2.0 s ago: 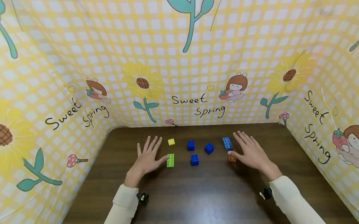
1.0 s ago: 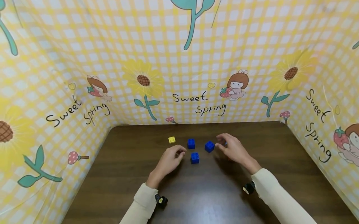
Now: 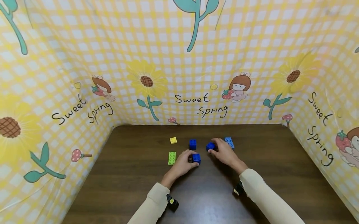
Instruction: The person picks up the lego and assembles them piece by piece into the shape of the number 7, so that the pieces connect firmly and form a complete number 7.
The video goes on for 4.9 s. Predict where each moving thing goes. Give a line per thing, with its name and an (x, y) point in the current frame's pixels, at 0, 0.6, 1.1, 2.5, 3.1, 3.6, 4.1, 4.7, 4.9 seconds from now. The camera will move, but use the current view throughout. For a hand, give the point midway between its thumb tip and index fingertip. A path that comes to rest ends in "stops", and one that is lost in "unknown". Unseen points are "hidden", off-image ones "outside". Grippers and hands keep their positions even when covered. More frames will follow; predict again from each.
dark blue square brick: (196, 159) (196, 159) (199, 163) (203, 170) stops
dark blue square brick: (210, 147) (211, 147) (209, 148) (205, 163) stops
left hand: (193, 158) (192, 158) (194, 162) (198, 169) stops
right hand: (204, 144) (204, 146) (203, 146) (197, 162) stops

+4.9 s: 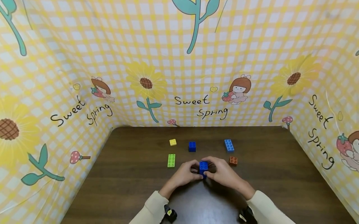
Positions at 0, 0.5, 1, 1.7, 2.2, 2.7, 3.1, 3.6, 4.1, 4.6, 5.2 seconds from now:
dark blue square brick: (192, 146) (192, 146) (192, 146) (192, 146) (192, 146) (193, 148) (193, 148) (195, 148) (197, 151) (201, 156) (203, 158)
left hand: (196, 172) (197, 172) (194, 169) (185, 142) (188, 144) (189, 147) (189, 148) (190, 147) (193, 151) (197, 157) (199, 159)

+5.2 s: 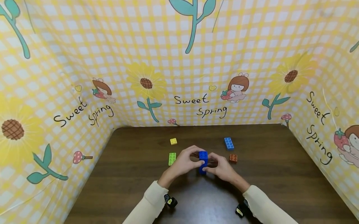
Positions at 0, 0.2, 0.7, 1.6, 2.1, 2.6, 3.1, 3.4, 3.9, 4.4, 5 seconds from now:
lime green long plate: (172, 159) (172, 159) (172, 159) (172, 159) (172, 159) (172, 159) (172, 159) (173, 156) (173, 155) (174, 153) (175, 150)
left hand: (199, 157) (199, 157) (199, 157) (199, 159) (198, 158) (194, 157) (171, 151) (172, 156) (168, 156) (168, 155) (171, 150)
right hand: (197, 164) (197, 164) (196, 164) (197, 164) (196, 161) (197, 160) stops

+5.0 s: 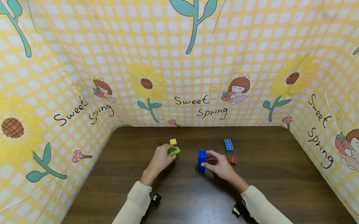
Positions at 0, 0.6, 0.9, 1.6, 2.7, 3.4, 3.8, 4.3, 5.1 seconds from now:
dark blue square brick: (201, 169) (201, 169) (202, 168) (201, 169) (202, 169) (202, 169) (202, 169) (202, 169) (203, 161)
lime green long plate: (174, 151) (183, 149) (190, 149) (197, 152) (198, 153) (198, 153) (198, 154) (199, 153) (199, 145)
left hand: (171, 151) (182, 150) (187, 150) (196, 154) (196, 155) (196, 155) (196, 156) (196, 155) (181, 158)
right hand: (196, 158) (196, 158) (196, 158) (195, 158) (195, 158) (196, 158) (195, 158) (195, 158) (197, 150)

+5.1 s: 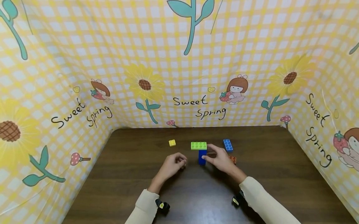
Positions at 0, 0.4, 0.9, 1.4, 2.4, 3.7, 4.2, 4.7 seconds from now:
dark blue square brick: (202, 162) (201, 155) stops
dark blue square brick: (202, 157) (201, 150) stops
dark blue square brick: (203, 152) (202, 145) stops
lime green long plate: (199, 146) (198, 138) stops
small yellow square plate: (172, 142) (172, 142) (172, 142) (172, 142) (173, 142) (173, 149) (173, 150) (176, 149)
left hand: (180, 159) (179, 164) (179, 164) (178, 162) (166, 144) (168, 149) (168, 150) (172, 147)
right hand: (196, 151) (196, 144) (196, 142) (198, 141) (220, 139) (219, 142) (217, 141) (216, 140)

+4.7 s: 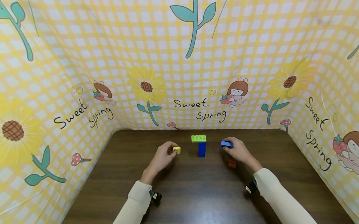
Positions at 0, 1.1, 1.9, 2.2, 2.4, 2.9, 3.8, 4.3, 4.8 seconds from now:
small yellow square plate: (177, 150) (191, 152) (200, 151) (200, 151) (200, 151) (201, 151) (200, 154) stops
light blue long brick: (227, 144) (215, 144) (208, 147) (207, 147) (206, 147) (206, 147) (205, 150) stops
left hand: (172, 149) (186, 150) (193, 149) (193, 149) (193, 149) (193, 148) (192, 152) stops
right hand: (217, 143) (206, 141) (200, 145) (199, 146) (198, 146) (198, 146) (195, 150) stops

